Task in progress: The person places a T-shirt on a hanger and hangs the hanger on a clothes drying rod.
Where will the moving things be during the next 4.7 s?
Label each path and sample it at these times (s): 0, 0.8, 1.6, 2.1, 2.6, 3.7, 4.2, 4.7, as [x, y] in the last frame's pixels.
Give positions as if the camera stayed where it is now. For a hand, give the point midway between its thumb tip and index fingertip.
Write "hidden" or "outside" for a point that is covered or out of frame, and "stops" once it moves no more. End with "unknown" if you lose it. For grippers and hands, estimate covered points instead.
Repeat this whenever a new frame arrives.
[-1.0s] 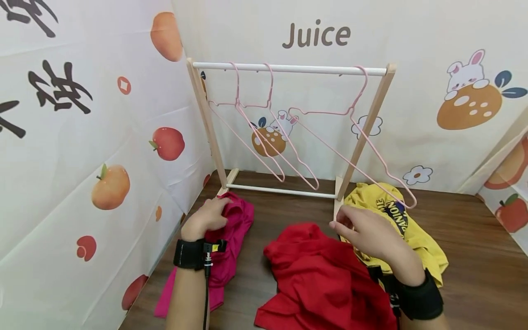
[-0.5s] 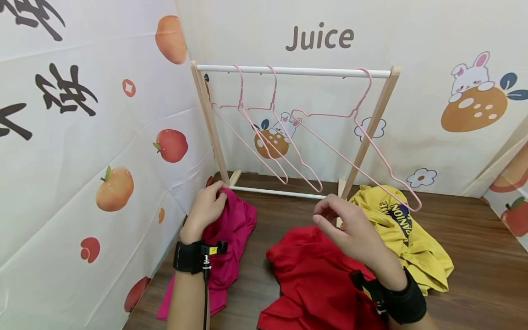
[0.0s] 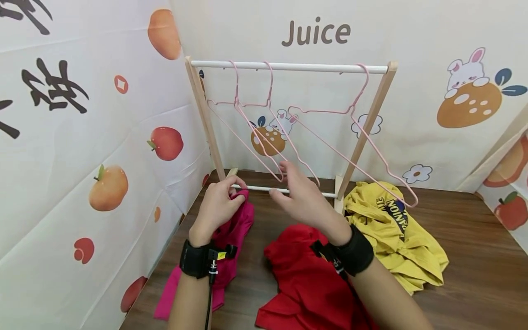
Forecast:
pink wire hanger: [243, 128] [244, 120] [278, 156] [300, 182] [282, 188] [246, 187] [244, 187] [242, 190]
left hand: [244, 192] [242, 191] [229, 183] [218, 181] [219, 180] [218, 174] [225, 171] [229, 171]
right hand: [275, 175] [274, 165] [353, 205] [402, 221] [376, 221] [322, 212] [317, 209] [318, 214]

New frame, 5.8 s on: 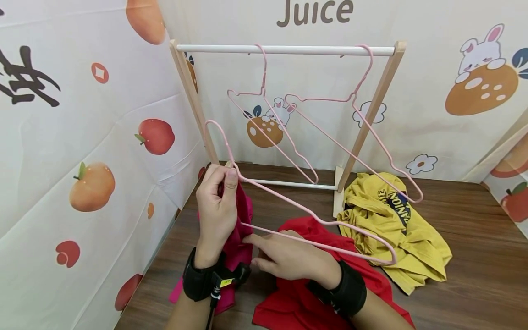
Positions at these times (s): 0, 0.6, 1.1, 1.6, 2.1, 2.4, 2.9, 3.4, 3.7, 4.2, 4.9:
magenta T-shirt: [238, 237] [235, 248] [248, 247] [267, 238] [268, 234] [269, 234] [266, 234] [264, 232] [266, 235] [269, 235] [271, 228]
pink wire hanger: [256, 200] [242, 193] [227, 192] [221, 180] [221, 186] [228, 189] [248, 192] [233, 187] [232, 187] [234, 186] [238, 177]
left hand: [238, 175] [219, 170] [202, 167] [194, 166] [207, 175] [220, 177] [241, 177] [222, 169] [220, 170] [226, 172] [200, 178]
right hand: [246, 256] [266, 270] [293, 241] [329, 227] [342, 217] [335, 212] [311, 207] [305, 210] [302, 223] [304, 223] [330, 222]

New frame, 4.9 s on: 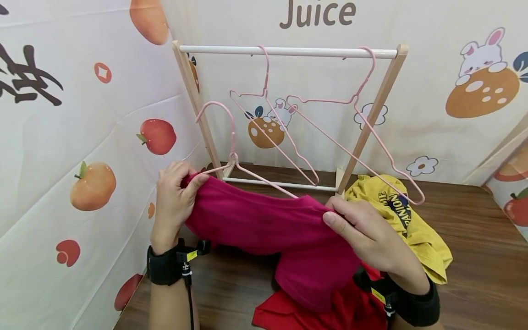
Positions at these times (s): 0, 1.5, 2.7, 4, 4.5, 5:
magenta T-shirt: [272, 229] [248, 182] [223, 180] [238, 172] stops
pink wire hanger: [239, 179] [244, 96] [210, 106] [222, 112] stops
left hand: [201, 179] [208, 162] [209, 164] [215, 166] [224, 169] [236, 174]
right hand: [330, 224] [302, 170] [229, 146] [274, 160] [302, 158] [305, 165]

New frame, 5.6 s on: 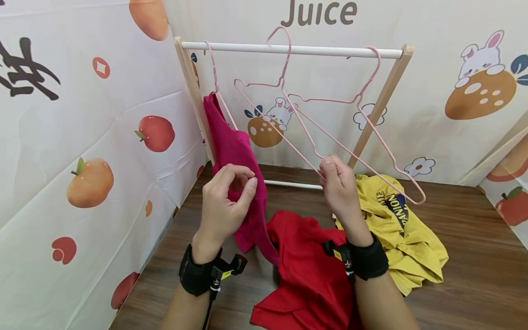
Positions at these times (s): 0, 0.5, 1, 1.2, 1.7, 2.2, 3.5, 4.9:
red T-shirt: [315, 275] [315, 275] [315, 275] [315, 275] [315, 275] [338, 274] [370, 259] [358, 251]
pink wire hanger: [285, 115] [306, 118] [315, 120] [316, 120] [315, 122] [316, 123] [336, 132] hidden
left hand: [253, 180] [294, 204] [311, 225] [302, 222] [291, 223] [287, 227] [281, 193] [258, 177]
right hand: [326, 169] [361, 178] [376, 179] [378, 179] [378, 179] [380, 180] [435, 196] unknown

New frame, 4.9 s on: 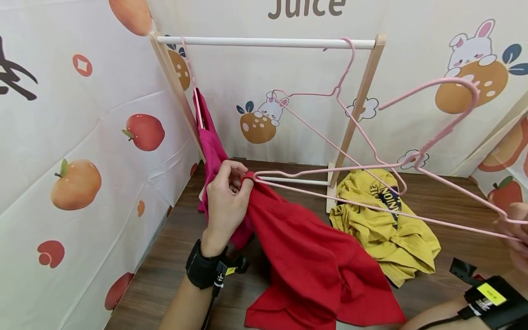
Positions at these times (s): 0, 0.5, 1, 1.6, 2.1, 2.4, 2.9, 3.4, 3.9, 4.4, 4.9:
red T-shirt: [315, 261] [315, 261] [314, 261] [315, 263] [315, 264] [316, 266] [316, 266] [310, 267] [311, 262] [320, 256] [326, 252]
pink wire hanger: hidden [373, 188] [343, 189] [315, 196] [317, 197] [316, 203] [308, 202] [306, 209] [291, 193] [283, 188] [274, 186]
left hand: [247, 175] [246, 175] [255, 181] [268, 189] [280, 192] [285, 198] [278, 191] [279, 199] [262, 185] [254, 182] [247, 184]

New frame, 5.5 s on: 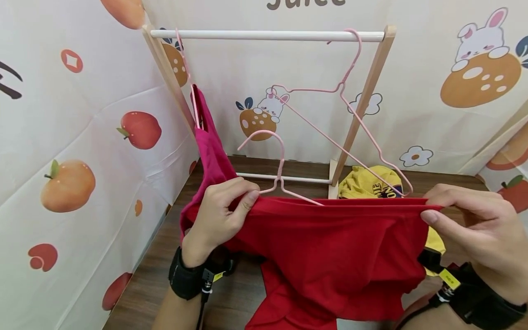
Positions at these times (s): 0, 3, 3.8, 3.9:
red T-shirt: [326, 252] hidden [281, 188] [276, 188]
pink wire hanger: [280, 195] hidden [278, 102] [268, 104]

